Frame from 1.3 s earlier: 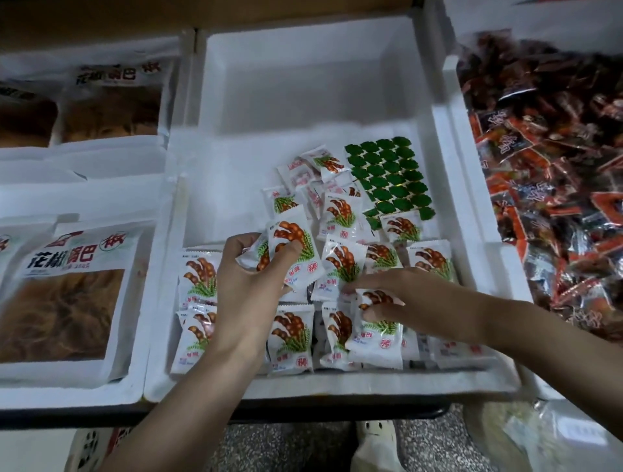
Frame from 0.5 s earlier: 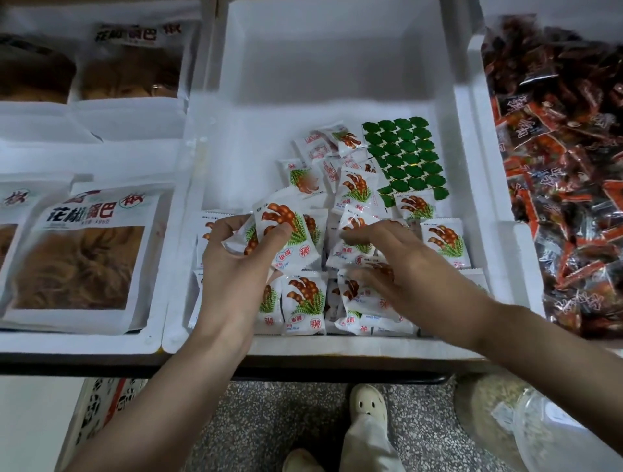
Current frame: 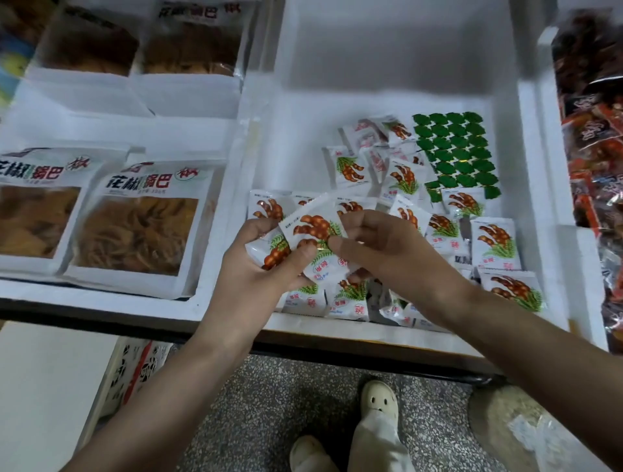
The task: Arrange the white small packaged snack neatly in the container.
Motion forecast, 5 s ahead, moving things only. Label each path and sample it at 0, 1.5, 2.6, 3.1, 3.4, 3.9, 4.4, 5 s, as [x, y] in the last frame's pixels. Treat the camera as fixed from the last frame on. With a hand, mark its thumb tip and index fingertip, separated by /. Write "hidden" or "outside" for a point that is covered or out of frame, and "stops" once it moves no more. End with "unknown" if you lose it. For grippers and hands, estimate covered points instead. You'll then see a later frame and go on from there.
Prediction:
white tamarind snack packet: [316, 238] [330, 274] [344, 288] stops
white tamarind snack packet: [271, 251] hidden hidden [297, 281] stops
white tamarind snack packet: [349, 168] [349, 168] [349, 168] [349, 168] [353, 172] [364, 132] [331, 199] [357, 210]
white tamarind snack packet: [403, 180] [403, 180] [403, 180] [403, 180] [403, 173] [449, 145] [428, 158] [429, 174]
left hand: [316, 247]/[300, 223] [346, 268]/[341, 248] [316, 279]/[319, 251] [365, 162]/[355, 132] [359, 176]/[341, 141] [372, 122]/[363, 112] [336, 182]/[330, 173] [341, 198]/[340, 195]
right hand: [326, 239]/[329, 235] [331, 292]/[315, 256] [354, 269]/[352, 247] [402, 184]/[412, 149] [392, 186]/[402, 159] [432, 145]/[446, 128] [416, 154]/[429, 144] [418, 171]/[429, 160]

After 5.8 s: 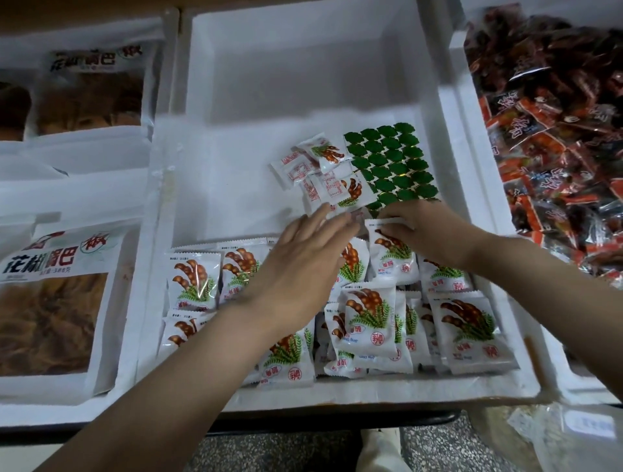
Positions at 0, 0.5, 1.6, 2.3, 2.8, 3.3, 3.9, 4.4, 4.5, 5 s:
white tamarind snack packet: [349, 190] [349, 190] [368, 170] [452, 251] [448, 258] stops
white tamarind snack packet: [323, 189] [323, 189] [321, 167] [365, 182] [403, 222] [427, 305] [439, 311] [461, 301] [463, 284] [347, 302]
white tamarind snack packet: [369, 318] [369, 318] [369, 318] [369, 318] [369, 318] [369, 318] [382, 313] [404, 327] [404, 326] [301, 327]
left hand: [345, 245]/[363, 204] [331, 253]/[332, 241] [320, 169]/[316, 157] [371, 160]/[366, 147] [411, 198]/[405, 194] [380, 309]/[351, 255] [400, 317]/[365, 295] [423, 322]/[381, 285] [425, 322]/[382, 281] [307, 341]/[307, 303]
right hand: [379, 226]/[379, 232] [380, 221]/[385, 224] [382, 155]/[388, 161] [435, 221]/[426, 219] [433, 219]/[411, 210] [417, 302]/[436, 315] [434, 299]/[444, 334] [459, 286]/[469, 301] [464, 270]/[485, 299] [350, 292]/[349, 262]

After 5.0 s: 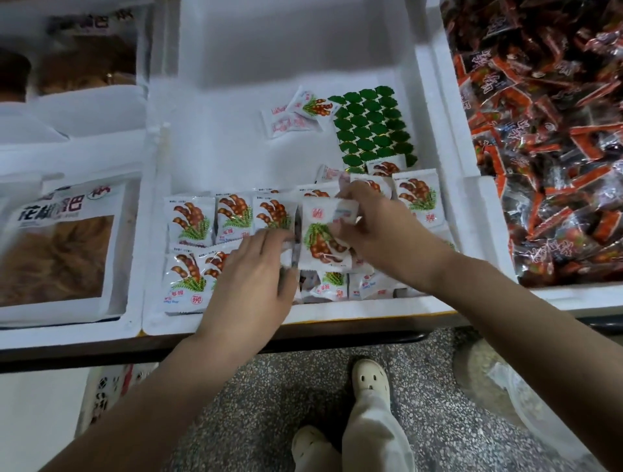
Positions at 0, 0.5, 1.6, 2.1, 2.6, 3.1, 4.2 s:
white tamarind snack packet: [327, 234] [324, 269] [320, 271] stops
white tamarind snack packet: [314, 106] [314, 106] [314, 106] [314, 106] [314, 106] [306, 101] [239, 119]
white tamarind snack packet: [287, 122] [287, 122] [287, 122] [287, 122] [287, 122] [301, 121] [272, 136]
left hand: [293, 269]/[293, 238] [328, 284]/[324, 251] [321, 284]/[323, 249] [325, 284]/[323, 255] [292, 138]/[293, 112] [293, 127]/[284, 103] [267, 121]/[262, 116]
right hand: [328, 221]/[328, 197] [338, 255]/[335, 220] [383, 287]/[385, 285] [376, 287]/[366, 265] [337, 137]/[331, 107] [320, 106]/[316, 93] [322, 180]/[330, 169]

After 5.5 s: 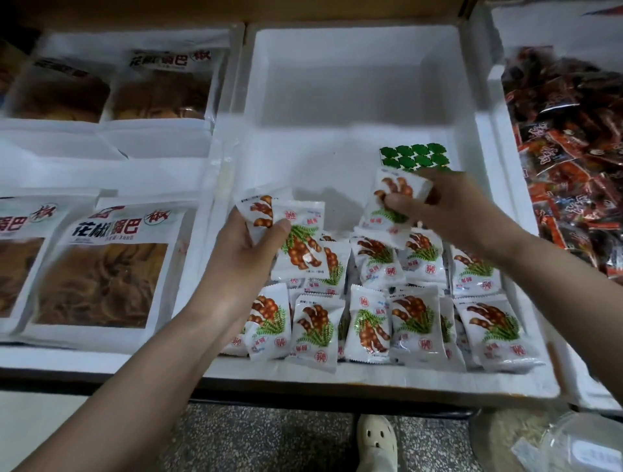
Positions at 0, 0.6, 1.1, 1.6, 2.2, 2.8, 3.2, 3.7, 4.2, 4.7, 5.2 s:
white tamarind snack packet: [263, 211] [311, 222] [335, 215] [345, 200] [334, 191] [363, 211] [399, 232] [366, 272] [358, 286] [369, 314] [367, 316]
white tamarind snack packet: [300, 239] [345, 259] [369, 249] [380, 228] [374, 215] [404, 242] [450, 271] [499, 329] [492, 323] [481, 327] [481, 327]
white tamarind snack packet: [393, 202] [430, 254] [427, 249] stops
white tamarind snack packet: [435, 224] [435, 224] [435, 224] [441, 227] [485, 216] [473, 259] [475, 256] [479, 250] stops
left hand: [288, 216]/[290, 199] [338, 235]/[337, 218] [363, 223]/[361, 213] [374, 208]/[372, 189] [362, 196]/[354, 203] [396, 218]/[395, 206] [443, 242]/[434, 232] [383, 255]/[383, 251] [375, 277]/[365, 275] [390, 300]/[370, 307] [392, 313]/[361, 263]
right hand: [382, 198]/[385, 198] [425, 229]/[422, 226] [444, 208]/[445, 195] [419, 219]/[413, 215] [465, 179]/[461, 183] [458, 230]/[445, 218] [444, 260]/[442, 242] [504, 299]/[490, 269] [497, 318]/[494, 286] [457, 309]/[450, 272] [417, 322]/[408, 277]

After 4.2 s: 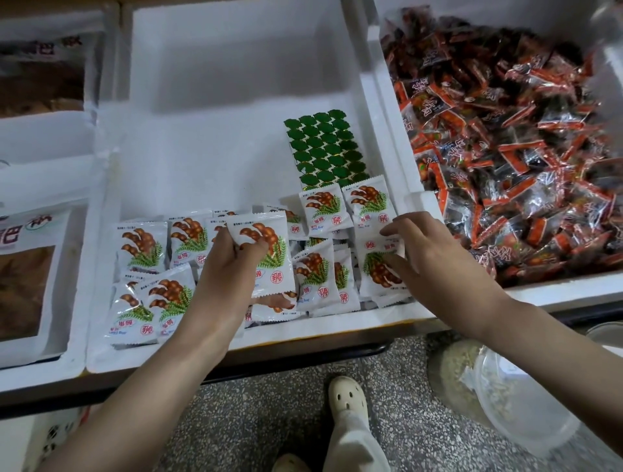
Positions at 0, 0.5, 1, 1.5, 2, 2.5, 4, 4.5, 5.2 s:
white tamarind snack packet: [263, 253] [276, 277] [279, 280] [268, 288] [268, 288] [268, 288] hidden hidden hidden
white tamarind snack packet: [315, 275] [315, 275] [318, 284] [311, 144] [302, 145] [297, 141] [280, 221] [273, 219] [266, 220]
white tamarind snack packet: [284, 218] [284, 218] [284, 218] [284, 218] [285, 203] [265, 191] [256, 266] [263, 269] [268, 275]
left hand: [264, 239]/[262, 240] [284, 258]/[261, 268] [289, 271]/[257, 230] [270, 216]/[261, 202] [297, 218]/[283, 199] [277, 199]/[267, 187] [276, 257]/[274, 237] [273, 241]/[280, 231] [273, 234]/[272, 234]
right hand: [384, 258]/[382, 229] [339, 254]/[335, 223] [317, 275]/[309, 237] [324, 133]/[322, 136] [315, 128]/[311, 127] [311, 123]/[308, 122] [275, 194]/[274, 194] [275, 210]/[268, 199] [282, 205]/[260, 197]

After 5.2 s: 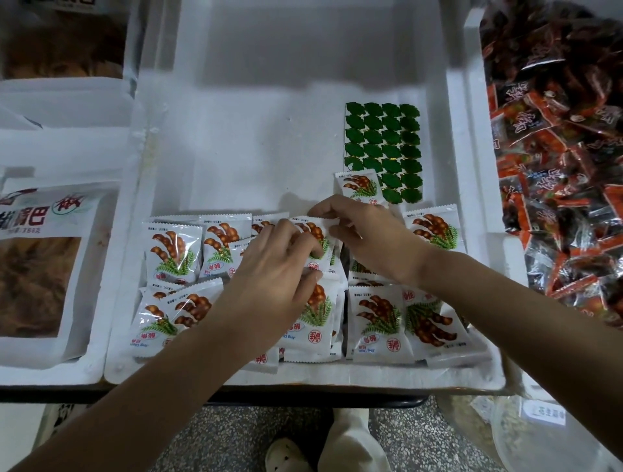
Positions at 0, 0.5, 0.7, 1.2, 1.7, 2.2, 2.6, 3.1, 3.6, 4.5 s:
white tamarind snack packet: [313, 241] [330, 241] stops
white tamarind snack packet: [359, 188] [358, 185] [357, 185] [372, 217] [373, 217] [371, 212] [373, 220] [384, 235] [388, 246] [396, 240]
left hand: [322, 264]/[317, 257] [330, 238]/[330, 223] [333, 237]/[330, 222] [354, 234]/[347, 230] [347, 237]/[342, 230] [369, 214]/[364, 169] [381, 210]/[372, 189] [398, 236]/[390, 210] [401, 237]/[397, 203] [401, 297]/[405, 273]
right hand: [331, 222]/[307, 208] [346, 204]/[350, 155] [342, 197]/[349, 171] [355, 201]/[359, 198] [354, 222]/[354, 194] [375, 233]/[379, 207] [374, 238]/[357, 177] [417, 234]/[414, 187] [434, 252]/[392, 184] [417, 310]/[437, 267]

